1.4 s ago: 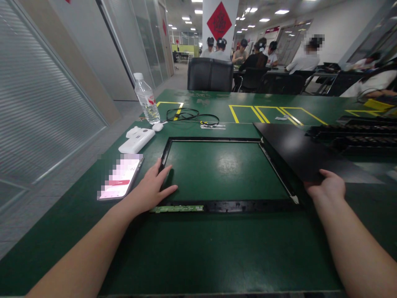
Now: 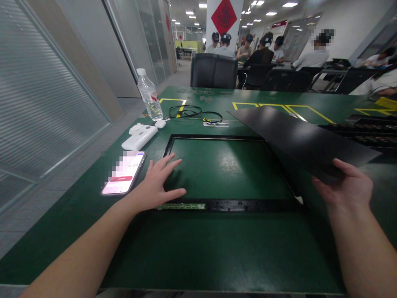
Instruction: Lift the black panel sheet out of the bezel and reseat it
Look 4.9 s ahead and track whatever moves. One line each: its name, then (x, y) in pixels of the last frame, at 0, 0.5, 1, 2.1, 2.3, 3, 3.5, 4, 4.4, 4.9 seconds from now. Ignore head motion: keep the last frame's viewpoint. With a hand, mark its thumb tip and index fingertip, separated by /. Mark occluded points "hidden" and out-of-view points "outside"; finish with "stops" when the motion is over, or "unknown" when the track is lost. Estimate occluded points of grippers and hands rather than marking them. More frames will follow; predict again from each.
black flat panel sheet: (299, 138) (254, 147) (232, 160) (212, 157) (215, 159) (217, 161) stops
left hand: (186, 190)/(183, 160) (149, 147)/(169, 150) (153, 159)/(154, 153) (160, 160)/(164, 151) (164, 162)/(168, 155) (170, 165)/(172, 158) stops
right hand: (328, 162)/(338, 156) (332, 164)/(330, 159) (296, 166)/(289, 166) (293, 167)/(296, 161) (291, 167)/(296, 162) (291, 168)/(296, 164) (281, 170)/(285, 167) (280, 173)/(282, 169) stops

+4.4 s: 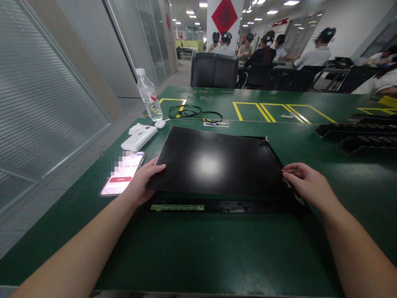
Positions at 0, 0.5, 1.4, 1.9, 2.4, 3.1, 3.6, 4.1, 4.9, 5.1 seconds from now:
left hand: (172, 167)/(173, 159) (170, 166)/(173, 158) (167, 164)/(171, 159) (170, 164)/(172, 153) (171, 165)/(172, 149) (171, 165)/(169, 150) (170, 165)/(168, 151) (168, 166)/(167, 152) (168, 171)/(165, 160) (168, 171)/(166, 161)

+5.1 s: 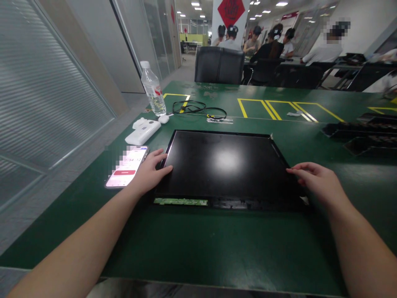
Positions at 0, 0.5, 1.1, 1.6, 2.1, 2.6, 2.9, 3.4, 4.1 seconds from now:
left hand: (171, 166)/(169, 156) (173, 166)/(171, 158) (173, 167)/(171, 159) (172, 167)/(172, 158) (173, 167)/(172, 158) (172, 168)/(171, 158) (172, 168)/(171, 158) (178, 181)/(180, 164) (174, 193)/(185, 177)
right hand: (288, 170)/(292, 171) (289, 169)/(292, 171) (288, 170)/(293, 171) (289, 169)/(293, 170) (289, 169)/(293, 170) (289, 169)/(292, 170) (289, 169)/(293, 170) (288, 170)/(289, 171) (279, 176)/(279, 171)

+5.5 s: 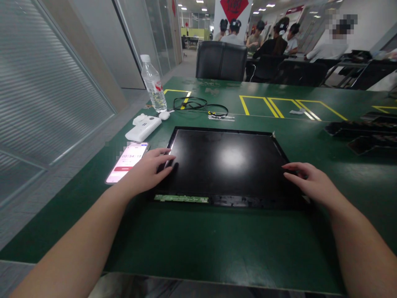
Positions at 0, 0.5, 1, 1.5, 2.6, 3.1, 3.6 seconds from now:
left hand: (174, 167)/(177, 160) (166, 164)/(172, 159) (166, 164)/(171, 158) (164, 164)/(169, 158) (164, 155)/(170, 150) (165, 157)/(166, 147) (172, 159)/(166, 145)
right hand: (283, 173)/(282, 169) (292, 174)/(285, 169) (293, 175)/(285, 170) (291, 174)/(285, 169) (288, 173)/(285, 165) stops

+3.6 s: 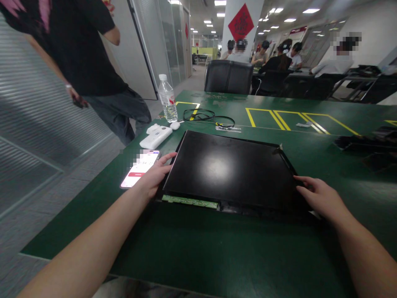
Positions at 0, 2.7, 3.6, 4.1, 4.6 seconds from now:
black flat panel sheet: (231, 167) (280, 155) (316, 160) (339, 164) (337, 164)
left hand: (182, 167)/(176, 153) (182, 159)/(181, 154) (187, 171)/(188, 167) (187, 176)/(188, 169) (190, 179)/(191, 172)
right hand: (296, 185)/(292, 179) (350, 182)/(357, 176) unknown

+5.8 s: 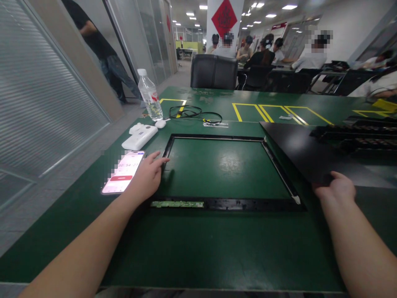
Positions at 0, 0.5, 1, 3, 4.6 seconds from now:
black flat panel sheet: (313, 151) (313, 151) (312, 151) (248, 159) (209, 157)
left hand: (160, 167)/(169, 161) (158, 171)/(168, 160) (161, 169)/(164, 159) (156, 155)/(166, 149) (146, 155)/(148, 142)

